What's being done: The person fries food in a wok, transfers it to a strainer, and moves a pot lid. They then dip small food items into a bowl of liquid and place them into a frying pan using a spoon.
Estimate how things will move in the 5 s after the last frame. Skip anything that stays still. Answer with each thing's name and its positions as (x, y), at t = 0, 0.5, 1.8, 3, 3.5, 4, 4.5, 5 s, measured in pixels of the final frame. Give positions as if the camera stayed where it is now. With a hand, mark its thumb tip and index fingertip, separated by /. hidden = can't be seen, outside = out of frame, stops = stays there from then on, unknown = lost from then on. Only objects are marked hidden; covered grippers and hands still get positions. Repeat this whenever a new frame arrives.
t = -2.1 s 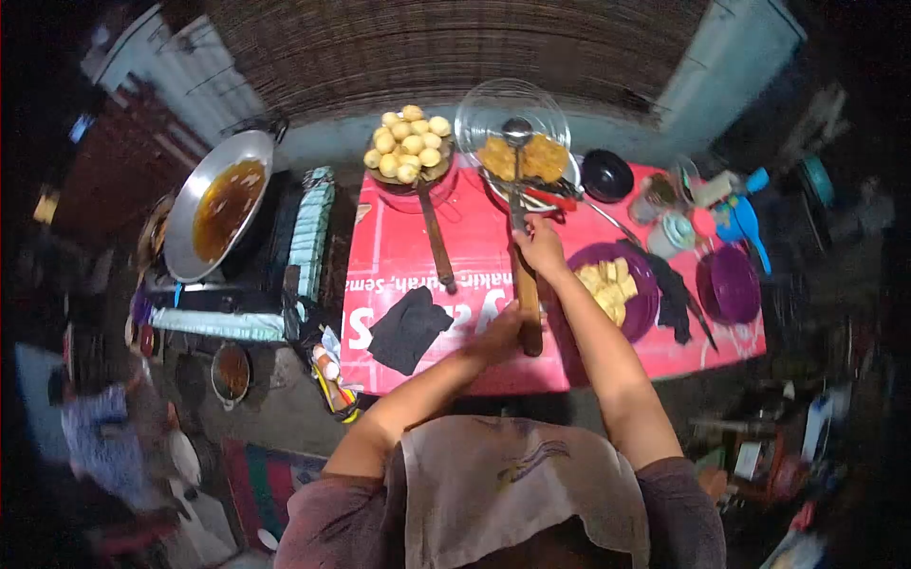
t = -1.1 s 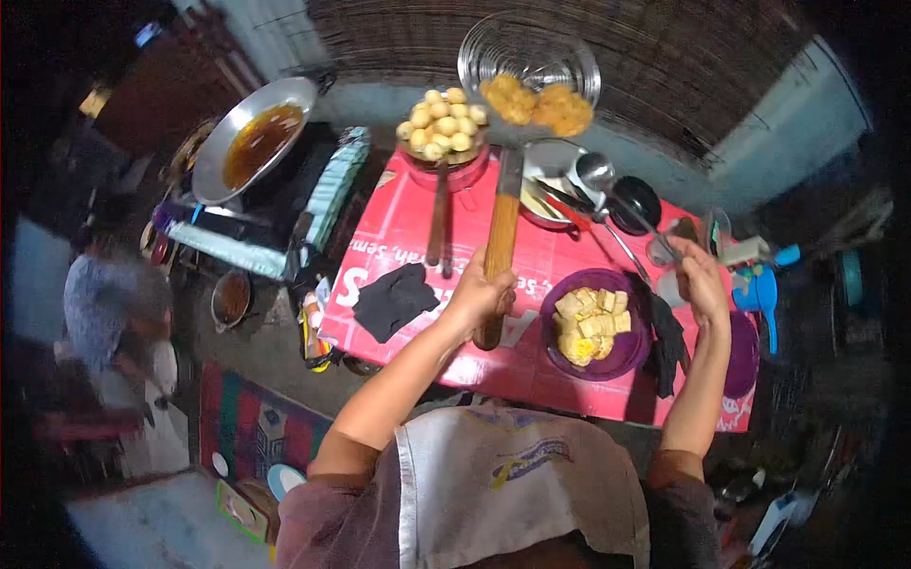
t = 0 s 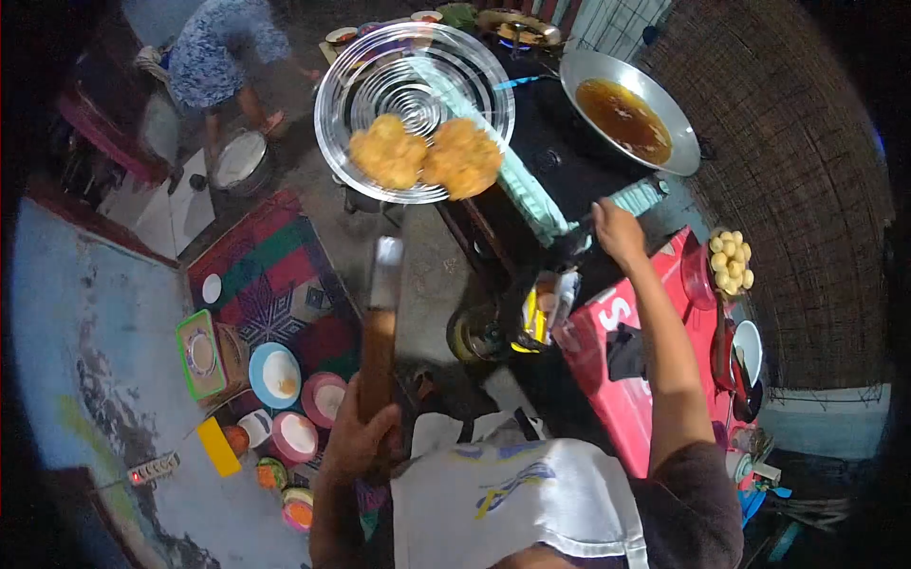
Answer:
wire strainer with wooden handle: (391, 220) (314, 227) (324, 219) (279, 99) (324, 17) outside outside outside
long metal spatula: hidden (583, 181) (581, 181) (502, 28) (527, 4) (531, 25) (502, 20) (495, 18)
cluster of small fried patties: (518, 31) (518, 31) (518, 31) (518, 31) (518, 31) (513, 30) (510, 20) (505, 17)
left hand: (400, 411)/(377, 369) (333, 361)/(325, 344) (337, 344)/(333, 332) (275, 225)/(272, 219) (297, 105)/(296, 104) (307, 48)/(309, 51) (295, 39)/(299, 42) (300, 37)/(304, 38)
right hand: (600, 206)/(606, 212) (539, 163)/(551, 168) (538, 155)/(553, 166) (496, 55)/(499, 51) (541, 13)/(550, 16) (559, 24)/(566, 28) (514, 48)/(519, 43) (507, 49)/(510, 42)

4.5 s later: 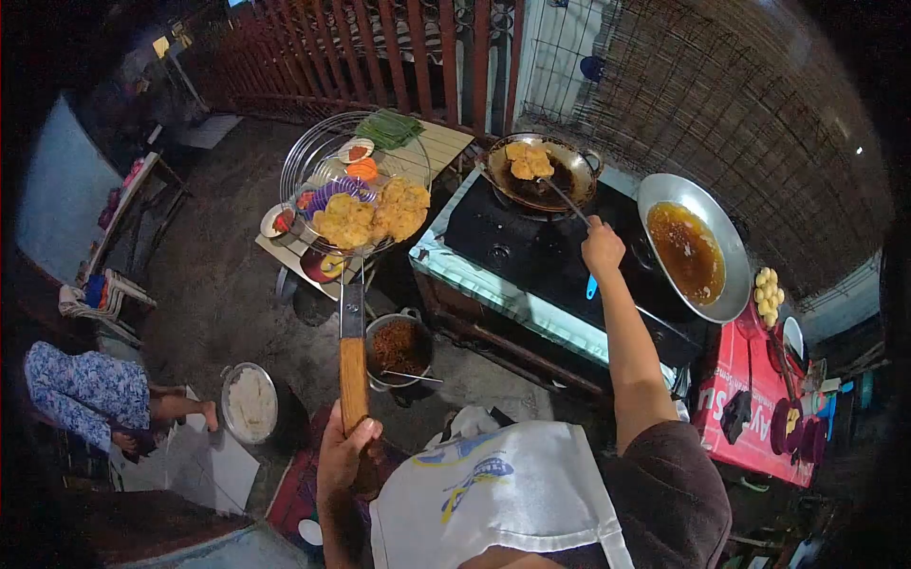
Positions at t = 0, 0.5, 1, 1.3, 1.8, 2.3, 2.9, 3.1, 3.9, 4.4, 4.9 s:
wire strainer with wooden handle: (353, 267) (361, 259) (377, 243) (384, 242) (391, 241) (394, 240) (398, 240) stops
left hand: (371, 421)/(363, 406) (374, 412)/(367, 396) (392, 399)/(382, 386) (399, 402)/(387, 389) (403, 403)/(390, 387) (404, 403)/(395, 387) stops
right hand: (594, 237)/(593, 224) (586, 240)/(584, 227) (580, 252)/(580, 232) (577, 257)/(577, 233) (576, 255)/(576, 234) (575, 259)/(576, 232) (576, 255)/(575, 234) (575, 257)/(575, 233) (576, 256)/(575, 234) (575, 261)/(575, 233) (587, 237)/(583, 224)

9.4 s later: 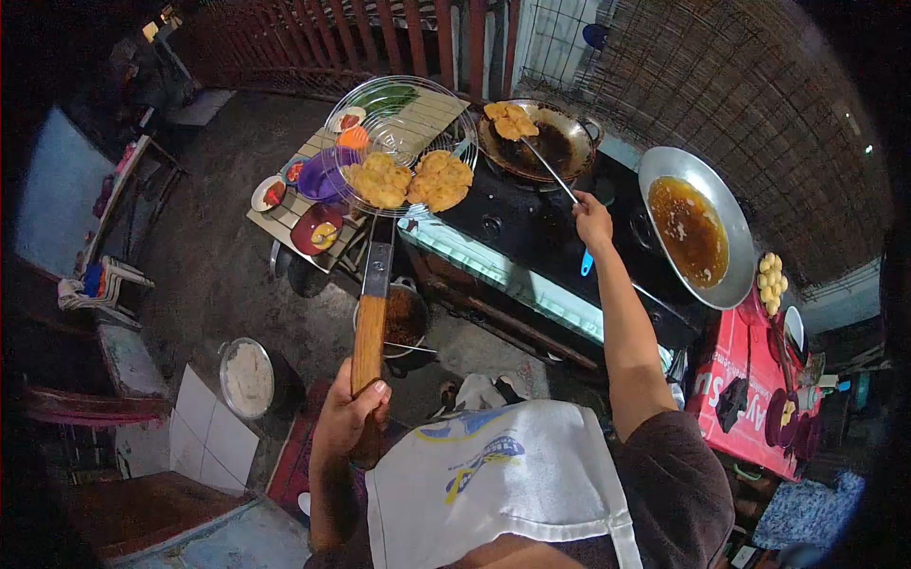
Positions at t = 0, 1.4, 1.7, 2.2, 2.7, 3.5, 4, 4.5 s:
wire strainer with wooden handle: (382, 232) (492, 166) (520, 164) (539, 167) (524, 146) (523, 155) (517, 158) (528, 160)
long metal spatula: (547, 166) (616, 146) (637, 142) (637, 110) (646, 131) (597, 131) (634, 141) (637, 140)
cluster of small fried patties: (510, 119) (556, 105) (586, 112) (603, 118) (587, 104) (584, 93) (574, 103) (577, 117)
left hand: (383, 384)/(377, 375) (453, 253)/(455, 242) (482, 249)/(476, 245) (507, 240)/(503, 237) (481, 207)/(485, 208) (487, 249)/(482, 246) (490, 248)/(487, 247) (520, 237)/(510, 235)
right hand: (576, 207)/(576, 194) (671, 190)/(663, 174) (691, 181)/(680, 161) (696, 188)/(684, 159) (676, 209)/(678, 190) (639, 145)/(634, 144) (681, 148)/(676, 151) (689, 149)/(684, 150)

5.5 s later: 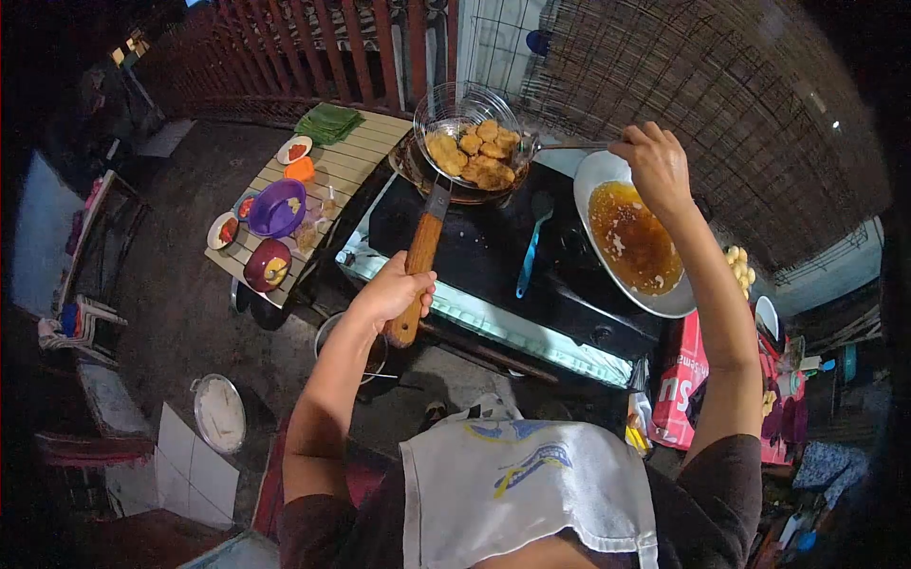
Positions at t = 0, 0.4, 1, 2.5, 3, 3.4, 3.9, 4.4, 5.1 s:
wire strainer with wooden handle: (441, 192) (441, 193) (440, 189) (430, 157) (654, 209) (761, 327) (778, 360) (767, 345) (764, 350)
long metal spatula: (562, 147) (566, 146) (567, 157) (704, 286) (769, 463) (772, 502) (807, 452) (797, 391) (772, 342)
cluster of small fried patties: (490, 139) (490, 138) (489, 139) (526, 108) (740, 207) (809, 337) (810, 352) (800, 331) (800, 327)
left hand: (437, 275)/(429, 268) (436, 272)/(429, 266) (429, 270)/(421, 268) (383, 260)/(385, 256) (680, 373)/(675, 360) (774, 409)/(771, 406) (781, 410)/(780, 411) (774, 401)/(772, 398) (765, 420)/(757, 416)
right hand: (633, 158)/(615, 148) (636, 162)/(621, 153) (629, 174)/(619, 166) (704, 388)/(701, 369) (739, 521)/(740, 509) (741, 544)/(743, 536) (783, 499)/(783, 493) (786, 435)/(784, 428) (768, 377)/(772, 368)

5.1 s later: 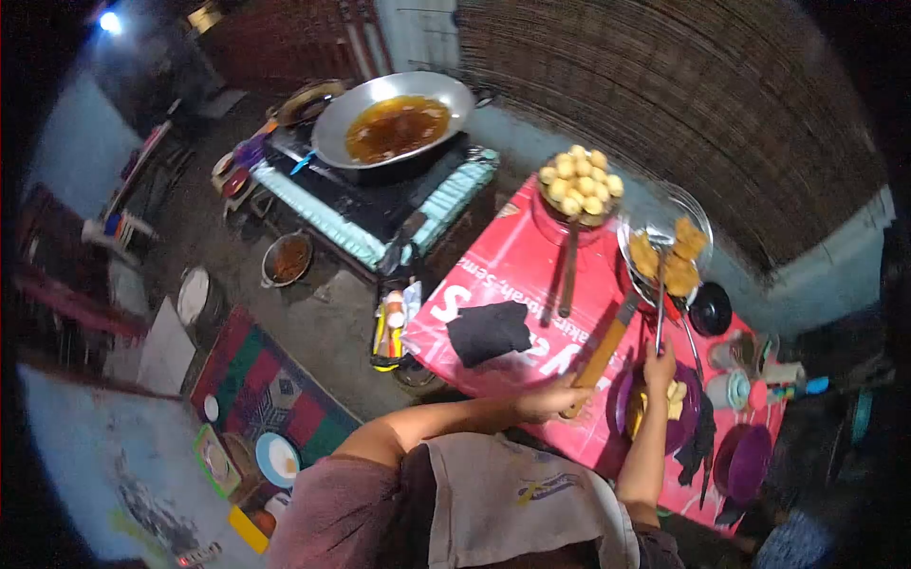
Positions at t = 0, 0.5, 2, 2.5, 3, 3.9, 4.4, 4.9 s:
wire strainer with wooden handle: (638, 292) (643, 263) (643, 263) (643, 263) hidden hidden hidden hidden
long metal spatula: (662, 284) (638, 300) hidden hidden hidden hidden hidden hidden
cluster of small fried patties: (688, 239) (665, 228) hidden hidden hidden hidden hidden hidden
small round dough patty: hidden hidden hidden hidden (231, 151) (255, 160) (228, 166) (234, 181)
left hand: (594, 393)/(592, 386) (482, 410)/(498, 402) (91, 269)/(89, 264) unknown
right hand: (650, 342)/(667, 332) (649, 326)/(670, 315) (216, 255)/(212, 255) unknown

